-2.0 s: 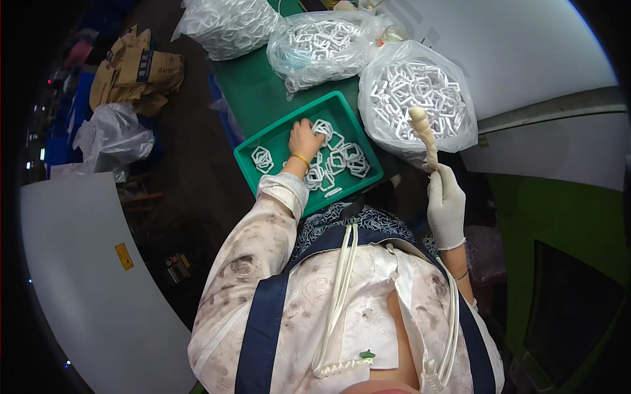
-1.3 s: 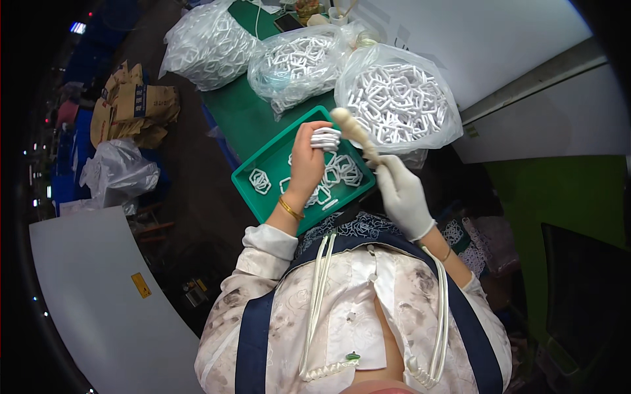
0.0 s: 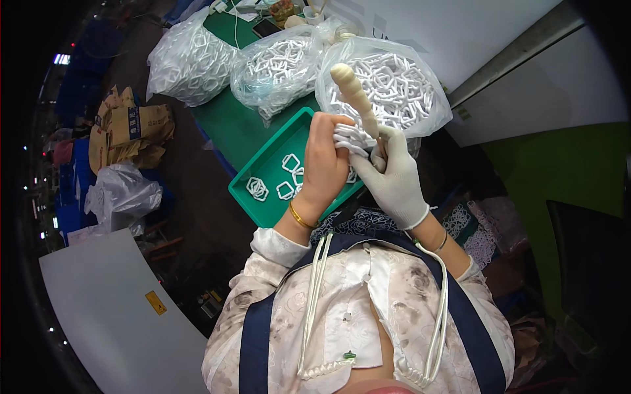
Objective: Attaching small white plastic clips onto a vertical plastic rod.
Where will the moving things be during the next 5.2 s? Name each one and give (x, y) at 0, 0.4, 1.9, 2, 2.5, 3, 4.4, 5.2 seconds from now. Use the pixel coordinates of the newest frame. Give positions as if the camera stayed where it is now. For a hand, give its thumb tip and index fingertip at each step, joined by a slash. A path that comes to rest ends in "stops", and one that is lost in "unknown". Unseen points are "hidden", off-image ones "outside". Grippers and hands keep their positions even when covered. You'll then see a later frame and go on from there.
tape-wrapped cream hand tool: (363, 106) (346, 143) (374, 102) (384, 98) (386, 120) (368, 128) (455, 106) (450, 110)
bunch of white plastic rings: (354, 139) (327, 116) (345, 148) (346, 146) (341, 140) (335, 141) hidden hidden
left hand: (342, 141)/(346, 124) (326, 116)/(341, 104) (349, 141)/(361, 121) (347, 138)/(359, 120) (337, 133)/(351, 115) (331, 126)/(346, 110) (328, 173)/(317, 162) (312, 160)/(311, 151)
right hand: (362, 153)/(370, 140) (380, 165)/(374, 162) (366, 146)/(374, 137) (366, 147)/(376, 134) (396, 155)/(392, 155) (395, 158)/(389, 156) (453, 141)/(442, 143) (449, 146)/(440, 146)

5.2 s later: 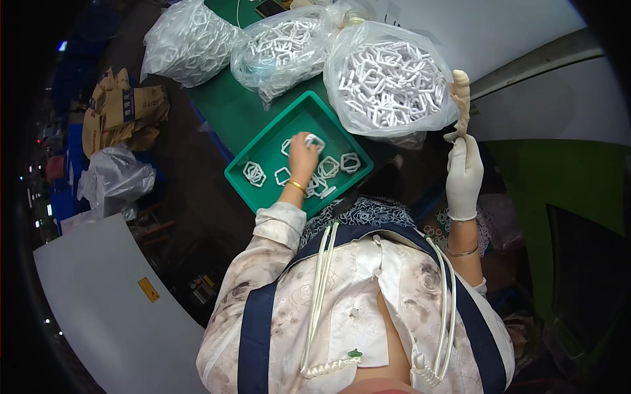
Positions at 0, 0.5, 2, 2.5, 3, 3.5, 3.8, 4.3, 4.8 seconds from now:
tape-wrapped cream hand tool: (461, 104) (452, 106) (345, 128) (363, 109) (345, 140) (339, 165) (366, 98) (401, 89) (384, 101)
bunch of white plastic rings: (314, 143) (296, 149) (341, 145) (350, 142) (335, 130) (319, 128) (341, 140) (352, 136) (353, 130)
left hand: (312, 145)/(311, 136) (301, 155)/(302, 151) (346, 124)/(353, 107) (369, 132)/(387, 112) (334, 120)/(361, 104) (329, 124)/(354, 105) (351, 133)/(365, 117) (357, 132)/(368, 113) (350, 129)/(365, 110)
right hand: (458, 140)/(448, 140) (451, 140)/(440, 139) (375, 155)/(369, 152) (361, 152)/(367, 145) (381, 160)/(380, 162) (379, 168)/(382, 173) (368, 144)/(374, 134) (374, 135)/(387, 124) (390, 141)/(391, 140)

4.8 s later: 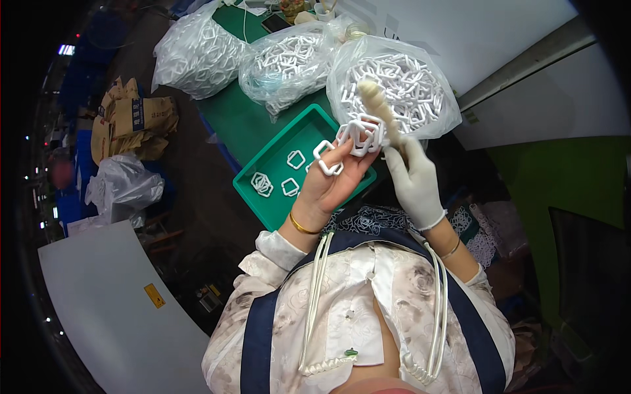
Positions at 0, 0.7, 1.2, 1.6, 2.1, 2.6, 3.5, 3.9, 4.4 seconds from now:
tape-wrapped cream hand tool: (383, 112) (454, 115) (483, 124) (466, 120) (459, 114) (459, 114) (372, 121) (390, 108) (363, 102)
bunch of white plastic rings: (353, 141) (284, 89) hidden hidden hidden hidden hidden hidden hidden
bunch of white plastic rings: hidden hidden hidden (321, 173) (296, 168) (314, 158) (317, 140) (368, 137) (352, 139)
left hand: (350, 140)/(365, 121) (291, 86)/(278, 53) (333, 106)/(320, 77) (329, 181)/(322, 164) (292, 170)/(296, 162) (312, 160)/(310, 152) (318, 146)/(314, 135) (355, 134)/(357, 118) (348, 139)/(342, 120)
right hand: (389, 151)/(390, 150) (442, 151)/(428, 156) (473, 154)/(457, 157) (460, 150)/(446, 155) (451, 147)/(439, 153) (453, 145)/(442, 151) (391, 148)/(385, 149) (378, 149)/(379, 132) (357, 152)/(362, 139)

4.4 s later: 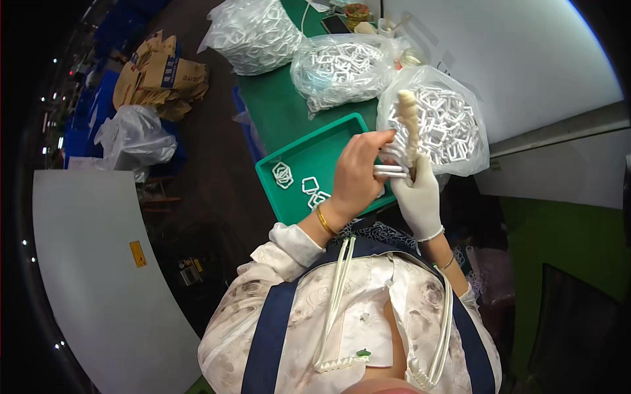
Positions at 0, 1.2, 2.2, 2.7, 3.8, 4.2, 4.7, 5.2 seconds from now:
tape-wrapped cream hand tool: (410, 126) (379, 149) (357, 179) (501, 151) (483, 155) (480, 152) (402, 152) (411, 136)
bunch of white plastic rings: (392, 158) (386, 165) (389, 156) (427, 96) hidden hidden hidden hidden
bunch of white plastic rings: hidden hidden hidden hidden (359, 187) (309, 184) (336, 150) (388, 160)
left hand: (390, 156)/(390, 138) (393, 164)/(408, 146) (388, 165)/(400, 137) (425, 102)/(431, 68) (353, 183)/(357, 178) (306, 182)/(310, 175) (330, 159)/(334, 149) (381, 154)/(391, 145)
right hand: (393, 170)/(399, 160) (386, 183)/(395, 175) (390, 203)/(389, 202) (489, 180)/(477, 183) (474, 185)/(463, 188) (472, 183)/(460, 186) (415, 182)/(408, 181) (391, 182)/(399, 168)

